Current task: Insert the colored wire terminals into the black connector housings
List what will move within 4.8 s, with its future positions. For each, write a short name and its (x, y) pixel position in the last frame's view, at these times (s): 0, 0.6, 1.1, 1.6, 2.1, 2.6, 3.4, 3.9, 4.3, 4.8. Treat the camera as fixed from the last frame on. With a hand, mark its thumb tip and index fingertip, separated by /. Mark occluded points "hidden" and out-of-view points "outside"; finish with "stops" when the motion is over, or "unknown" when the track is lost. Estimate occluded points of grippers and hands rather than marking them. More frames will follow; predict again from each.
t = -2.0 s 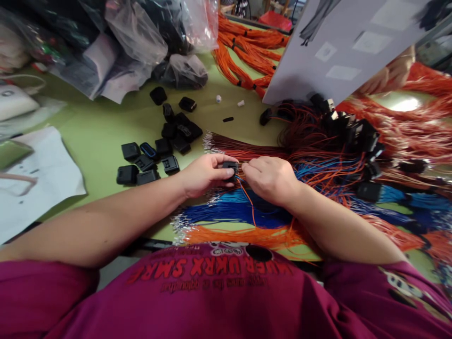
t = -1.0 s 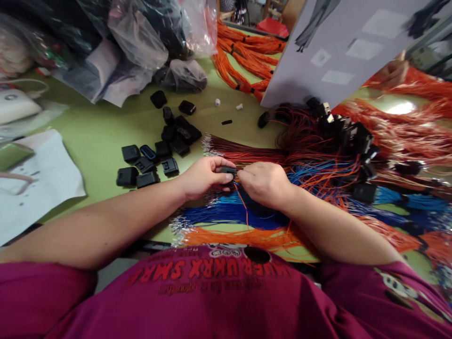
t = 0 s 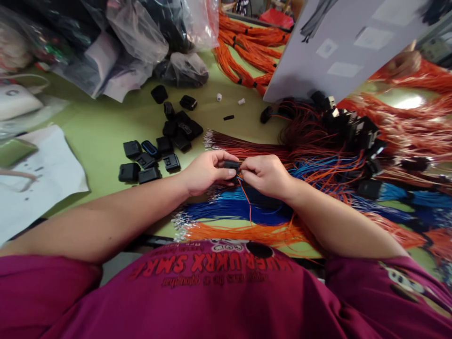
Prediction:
black connector housing: (230, 169) (230, 167) (230, 167) (232, 167) (232, 168) (232, 168) (231, 165) (228, 159) (232, 172) (231, 173)
left hand: (240, 175)/(236, 163) (238, 174)/(235, 161) (238, 175)/(236, 163) (238, 176)/(238, 165) (239, 175)/(237, 164) (237, 176)/(237, 165) (239, 174)/(237, 163) (237, 169)/(234, 157) (240, 183)/(241, 170) (237, 186)/(239, 174)
right hand: (245, 171)/(242, 177) (246, 169)/(244, 175) (244, 170)/(244, 177) (244, 169)/(244, 176) (243, 170)/(243, 177) (242, 169)/(244, 177) (243, 169)/(243, 175) (255, 142)/(248, 145) (259, 145)/(258, 150) (264, 142)/(260, 145)

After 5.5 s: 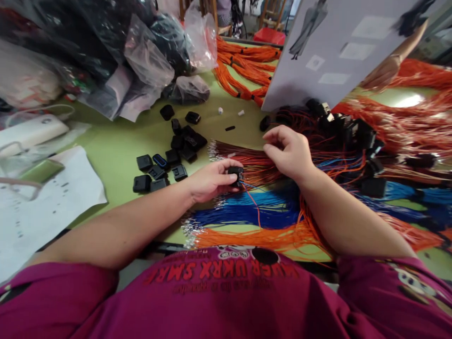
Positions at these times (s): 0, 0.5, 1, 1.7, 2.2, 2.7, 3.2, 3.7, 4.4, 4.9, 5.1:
black connector housing: (236, 176) (234, 176) (233, 177) (235, 175) (233, 174) (234, 175) (233, 165) (398, 105) (381, 140) (383, 144) (383, 144)
black connector housing: (160, 161) (160, 161) (160, 161) (160, 161) (160, 161) (160, 161) (160, 161) (160, 161) (160, 161) (157, 160) (149, 152)
dark red wire: (266, 144) (251, 169) (249, 170) (245, 172) (245, 172) (244, 173) hidden hidden hidden hidden hidden
left hand: (240, 179)/(240, 168) (240, 179)/(240, 169) (241, 181)/(239, 170) (242, 181)/(240, 171) (240, 180)/(238, 169) (241, 181)/(239, 172) (241, 172)/(240, 160) (244, 233)/(257, 212) (163, 169)/(164, 147) (170, 165)/(166, 157) (165, 158)/(159, 149)
right hand: (268, 146)/(263, 141) (254, 170)/(249, 174) (252, 175)/(252, 179) (246, 176)/(245, 181) (247, 175)/(244, 179) (243, 174)/(244, 178) (241, 173)/(242, 166) (363, 126)/(364, 123) (367, 162)/(393, 151) (252, 248)/(248, 243) (243, 239)/(244, 238)

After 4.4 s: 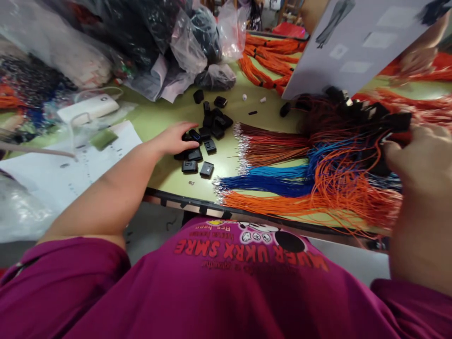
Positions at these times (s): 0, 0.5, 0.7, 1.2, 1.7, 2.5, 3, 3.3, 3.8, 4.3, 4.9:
black connector housing: (192, 136) (193, 134) (190, 125) (221, 170) (235, 188) (237, 193) (237, 194) stops
black connector housing: hidden hidden hidden (209, 184) (222, 202) (226, 206) (226, 210) (226, 215) (226, 216) hidden hidden
orange wire: hidden hidden (262, 200) (272, 198) (249, 204) (252, 198) stops
left hand: (197, 143)/(198, 125) (203, 140)/(198, 134) (202, 132)/(195, 125) (219, 173)/(223, 168) (234, 189)/(240, 177) (240, 196)/(240, 184) (240, 199)/(239, 186) (243, 202)/(238, 189) (243, 203)/(238, 190) (245, 204)/(240, 191) (244, 205)/(240, 193)
right hand: (382, 144)/(408, 133) (275, 205)/(270, 203) (264, 202)/(264, 204) (278, 202)/(272, 203) (252, 207)/(247, 210) (254, 201)/(257, 207) (254, 202)/(260, 211) (249, 204)/(254, 212) stops

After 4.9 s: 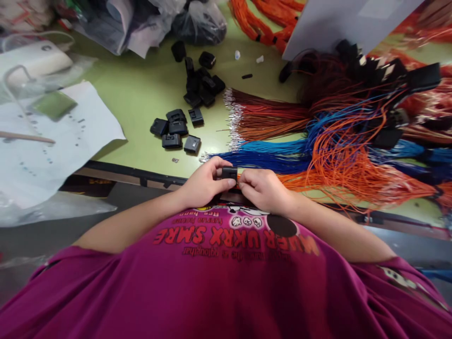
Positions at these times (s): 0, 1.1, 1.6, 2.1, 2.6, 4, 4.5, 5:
orange wire: (241, 176) (251, 182) (242, 187) (242, 183) (241, 184) (239, 183) (238, 183) (247, 185)
dark blue wire: hidden (270, 155) (238, 176) (248, 181) (246, 180) (239, 176) (239, 177) (244, 177)
right hand: (242, 183)/(244, 192) (278, 156)/(270, 158) (240, 181)/(234, 186) (251, 184)/(249, 189) (249, 181)/(249, 191) (240, 182)/(243, 191) (240, 181)/(241, 188) (249, 175)/(246, 181)

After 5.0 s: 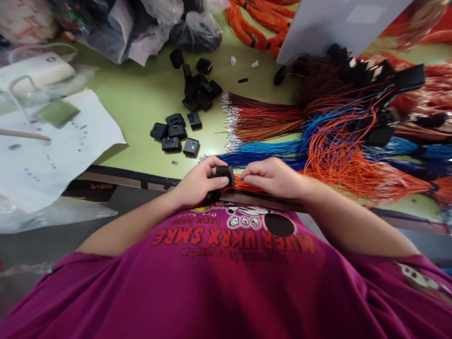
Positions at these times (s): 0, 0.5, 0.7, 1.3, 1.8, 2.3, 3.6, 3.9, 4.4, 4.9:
black connector housing: (224, 175) (227, 174) (227, 166) (250, 133) (247, 138) (248, 138) (245, 136) stops
orange wire: (245, 185) (255, 183) (255, 181) (267, 161) (265, 161) (265, 160) (264, 157) stops
light blue wire: hidden (267, 144) (273, 140) (261, 139) (265, 142) (262, 147) (265, 145) (263, 145) (262, 144) (257, 144)
left hand: (231, 179)/(225, 170) (233, 180)/(230, 168) (232, 171)/(231, 162) (256, 140)/(258, 132) (254, 138)/(253, 132) (253, 139)/(253, 132) (251, 139)/(251, 130) (252, 140)/(252, 131) (252, 145)/(251, 132) (251, 145)/(247, 133)
right hand: (247, 175)/(245, 180) (269, 145)/(265, 146) (276, 146)/(270, 145) (266, 140)/(258, 143) (268, 140)/(261, 144) (268, 148)/(264, 155) (268, 144)/(266, 154) (267, 147)/(268, 157) (265, 142)/(265, 153) (259, 146)/(258, 156)

